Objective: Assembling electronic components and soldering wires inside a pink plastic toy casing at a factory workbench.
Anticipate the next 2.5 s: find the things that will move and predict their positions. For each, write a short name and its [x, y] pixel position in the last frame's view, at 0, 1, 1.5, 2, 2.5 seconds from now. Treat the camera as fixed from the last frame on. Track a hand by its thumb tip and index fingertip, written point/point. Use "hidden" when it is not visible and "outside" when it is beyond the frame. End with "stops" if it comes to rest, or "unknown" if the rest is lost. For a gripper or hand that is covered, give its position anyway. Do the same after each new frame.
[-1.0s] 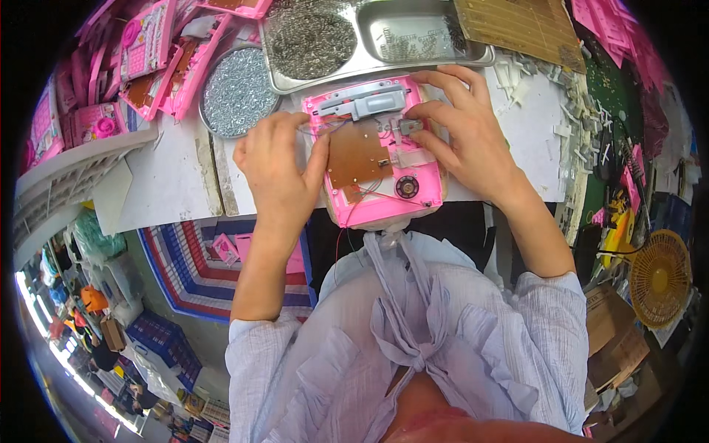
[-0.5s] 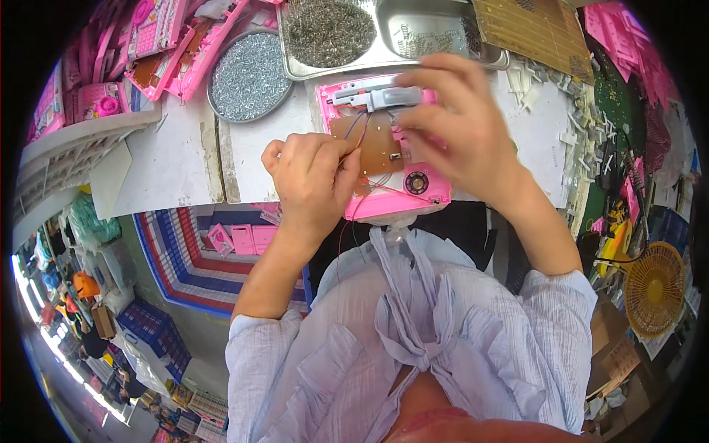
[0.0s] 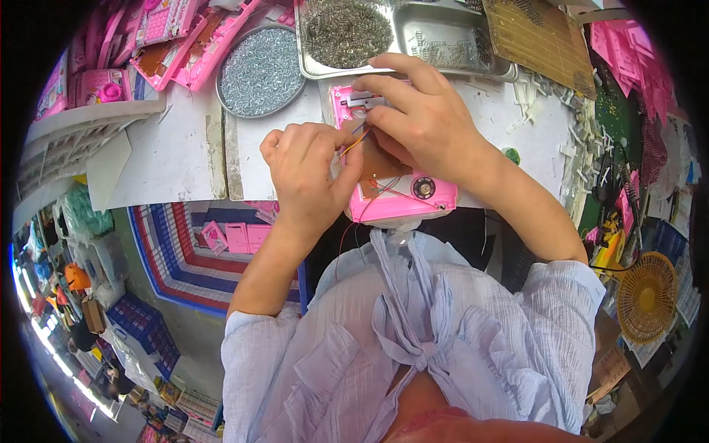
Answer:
thin blue and orange wires: [353, 142] [417, 117] [418, 130] [425, 134] [426, 134]
black soldering iron: [628, 202] [628, 202] [628, 202] [636, 236] [546, 200]
left hand: [354, 148]/[347, 138] [410, 123]/[413, 116] [416, 134]/[412, 130] [420, 140]/[418, 133] [421, 140]/[420, 133]
right hand: [381, 124]/[379, 116] [432, 125]/[436, 116] [609, 197]/[613, 192] [644, 255]/[640, 239] [508, 209]/[521, 193]

